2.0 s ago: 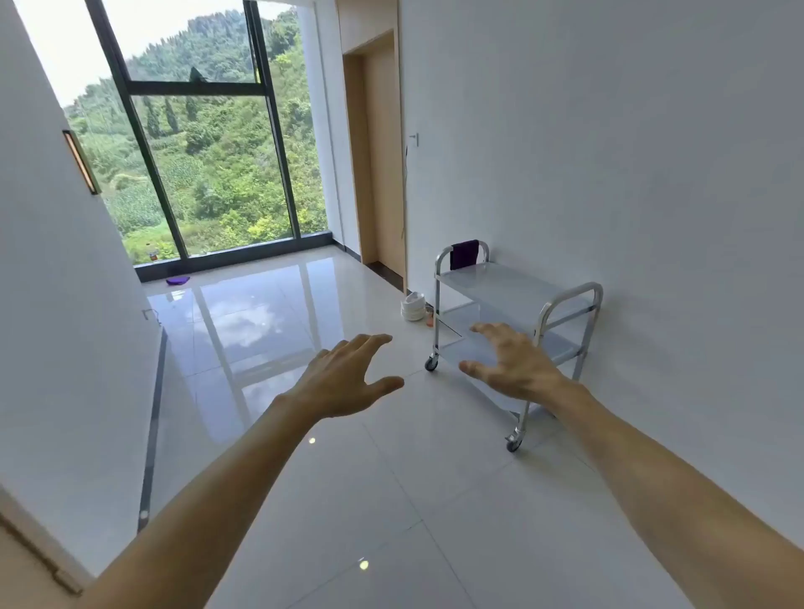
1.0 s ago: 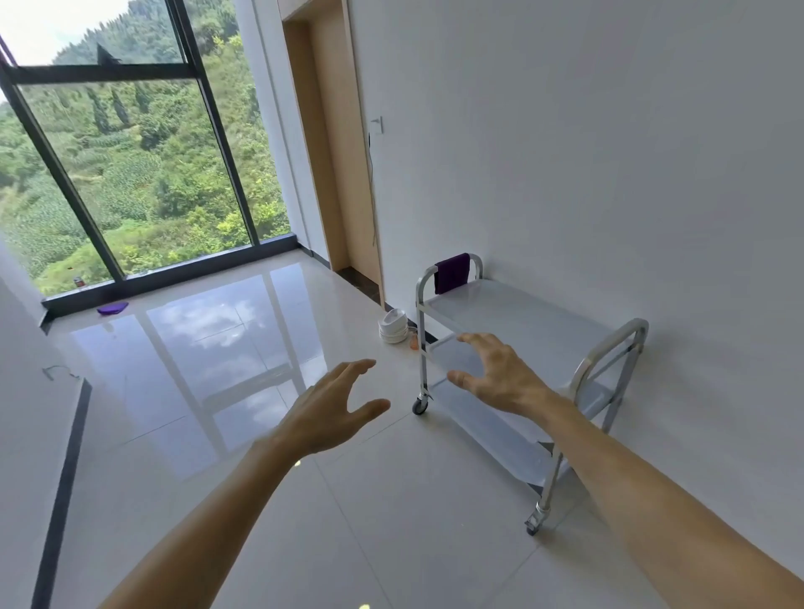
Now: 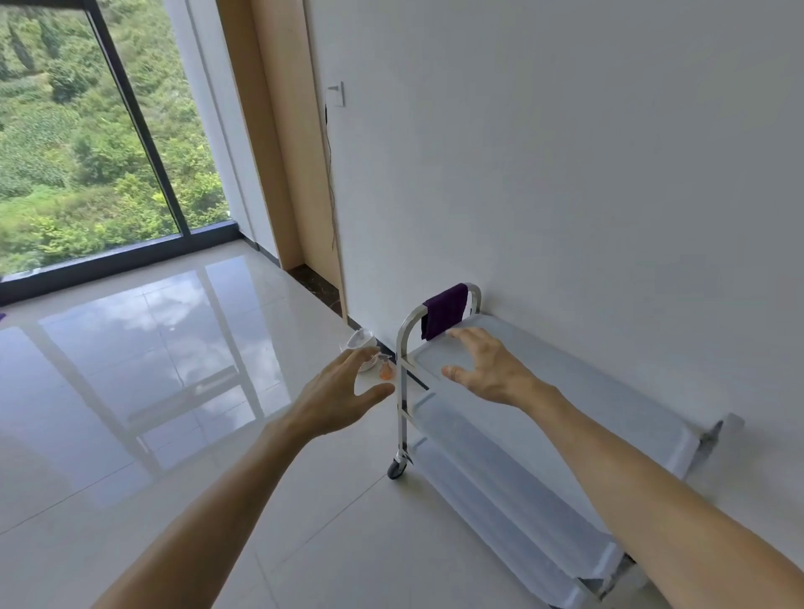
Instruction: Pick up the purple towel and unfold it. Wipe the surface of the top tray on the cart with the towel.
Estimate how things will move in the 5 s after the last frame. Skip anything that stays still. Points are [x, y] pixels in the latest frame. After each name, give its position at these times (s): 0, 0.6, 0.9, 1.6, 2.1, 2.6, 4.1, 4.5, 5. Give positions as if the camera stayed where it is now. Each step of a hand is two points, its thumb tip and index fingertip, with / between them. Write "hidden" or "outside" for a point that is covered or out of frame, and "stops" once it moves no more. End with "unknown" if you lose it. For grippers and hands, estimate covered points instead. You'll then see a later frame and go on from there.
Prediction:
purple towel: [443, 310] [443, 310] [443, 310] [443, 310] [450, 308] [460, 293] [467, 367] [464, 378] [431, 388]
left hand: [392, 385]/[379, 347] [405, 311]/[403, 300] [414, 297]/[413, 290] [430, 296]/[430, 292] [431, 299]/[430, 299] [431, 278]/[434, 277] [465, 350]/[470, 353] [486, 368]/[495, 355] [448, 385]/[460, 372]
right hand: [443, 366]/[451, 330] [441, 297]/[446, 283] [450, 281]/[454, 275] [462, 277]/[467, 282] [466, 286]/[463, 290] [483, 276]/[478, 270] [502, 389]/[515, 383] stops

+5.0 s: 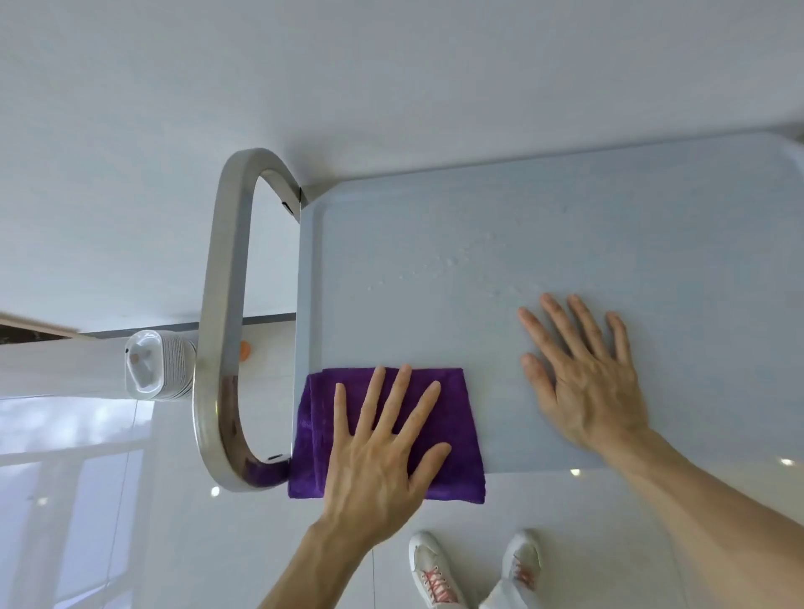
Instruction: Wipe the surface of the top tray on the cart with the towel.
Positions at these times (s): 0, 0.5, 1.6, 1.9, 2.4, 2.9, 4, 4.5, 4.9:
purple towel: [387, 434] [414, 369] [368, 309] [429, 232] [379, 239] [510, 217] [512, 227] [589, 208] [599, 313]
left hand: [439, 443]/[425, 385] [461, 348]/[436, 303] [409, 300]/[390, 259] [468, 221]/[441, 187] [416, 223]/[388, 192] [507, 236]/[496, 193] [433, 303]/[405, 268] [435, 302]/[413, 265] [433, 302]/[411, 263]
right hand: [533, 355]/[533, 311] [532, 355]/[533, 310] [533, 352]/[535, 308] [532, 353]/[534, 309] [534, 351]/[536, 308] [531, 351]/[534, 308] [460, 233]/[454, 198] [523, 188]/[562, 152] [542, 316]/[529, 276]

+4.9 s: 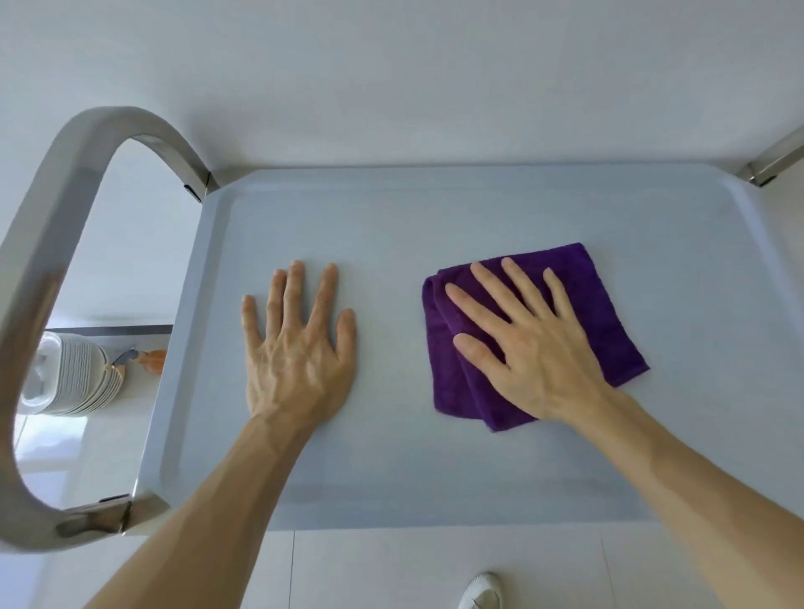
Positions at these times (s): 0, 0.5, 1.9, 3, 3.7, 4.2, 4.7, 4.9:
purple towel: [528, 337] [481, 342] [670, 447] [670, 419] [662, 401] [782, 370] [754, 403] [755, 296]
left hand: [342, 313]/[322, 266] [343, 314]/[325, 266] [342, 314]/[326, 270] [538, 329]/[534, 282] [541, 328]/[538, 280] [539, 327]/[537, 279] [544, 327]/[537, 278] [546, 328]/[535, 280]
right hand: [465, 337]/[457, 291] [412, 331]/[423, 282] [591, 428]/[591, 367] [590, 397]/[604, 339] [582, 386]/[596, 326] [723, 334]/[742, 291] [671, 390]/[667, 333] [693, 265]/[709, 228]

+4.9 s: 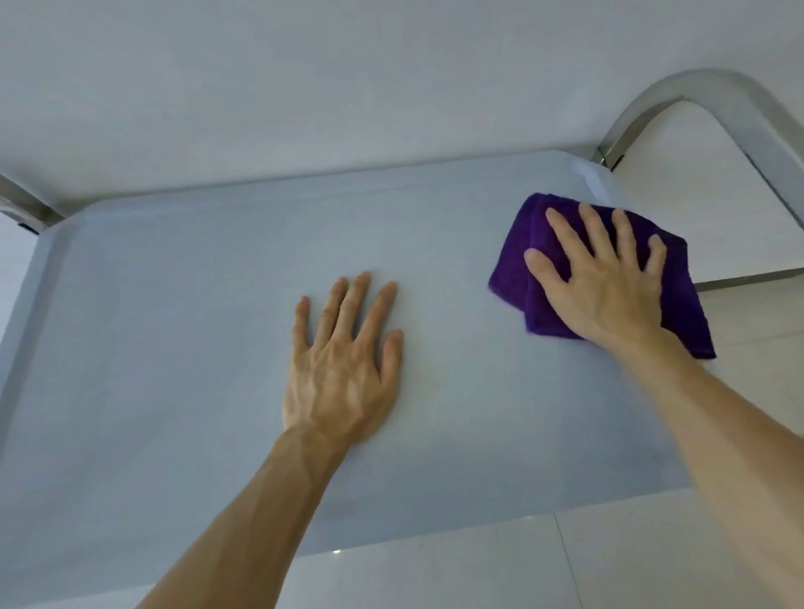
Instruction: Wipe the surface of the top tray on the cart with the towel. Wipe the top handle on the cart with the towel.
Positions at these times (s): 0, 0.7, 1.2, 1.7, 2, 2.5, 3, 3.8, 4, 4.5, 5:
purple towel: [601, 274] [543, 232] [485, 216] [577, 335] [618, 360] [622, 327] outside outside [776, 206] outside outside
left hand: [391, 330]/[385, 282] [391, 327]/[384, 281] [392, 328]/[385, 280] [392, 328]/[388, 280] [394, 330]/[388, 282] [508, 352]/[481, 308] [524, 353]/[491, 301] [596, 351]/[574, 300] stops
right hand: [537, 250]/[558, 212] [486, 236]/[495, 191] [414, 229]/[425, 182] [508, 347]/[511, 288] [538, 354]/[548, 307] [557, 285]/[567, 282] outside outside/[783, 196] [775, 165]/[777, 87] outside outside

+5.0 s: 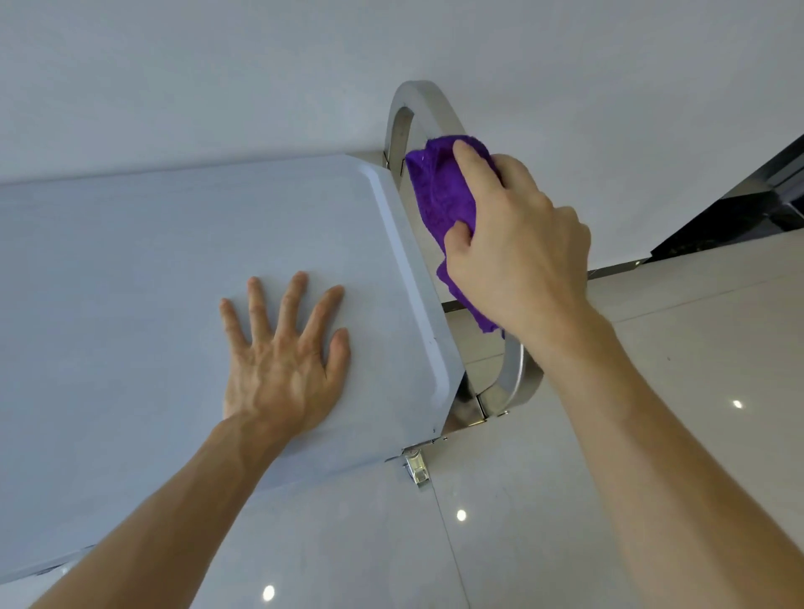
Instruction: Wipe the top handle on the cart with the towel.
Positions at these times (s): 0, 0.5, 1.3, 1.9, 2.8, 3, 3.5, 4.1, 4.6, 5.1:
purple towel: [462, 226] [498, 344] [426, 153] [402, 137] [472, 241] [488, 290] [508, 359] outside hidden outside
left hand: [340, 330]/[332, 284] [340, 329]/[330, 282] [320, 266]/[303, 226] [322, 278]/[303, 244] [320, 267]/[302, 225] [315, 278]/[302, 238] [311, 361]/[324, 330] outside unknown
right hand: [467, 220]/[468, 134] [492, 348]/[531, 287] [403, 100]/[397, 91] [379, 121]/[391, 119] [476, 266]/[459, 188] [465, 318]/[475, 246] [551, 330]/[508, 288] outside outside outside

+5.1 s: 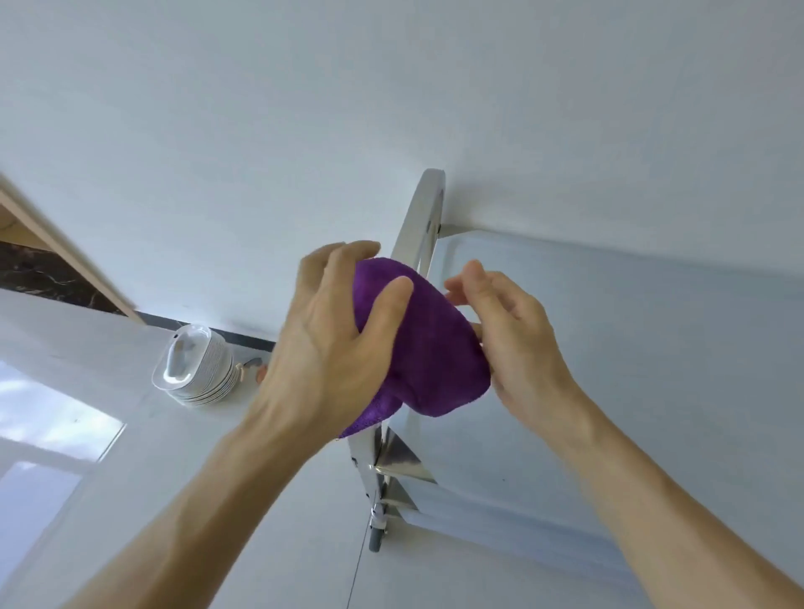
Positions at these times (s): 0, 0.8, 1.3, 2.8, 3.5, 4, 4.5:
purple towel: [402, 342] [392, 436] [406, 361] [444, 217] [417, 274] [397, 345] [400, 404]
left hand: [397, 280]/[378, 241] [417, 431]/[386, 388] [434, 348]/[411, 253] [459, 193]/[457, 191] [438, 259]/[437, 220] [421, 320]/[418, 272] [421, 391]/[406, 359]
right hand: [464, 268]/[441, 290] [481, 388]/[487, 350] [481, 388]/[485, 344] [466, 390]/[479, 350] [473, 389]/[482, 354] [478, 389]/[481, 346] [476, 385]/[481, 364]

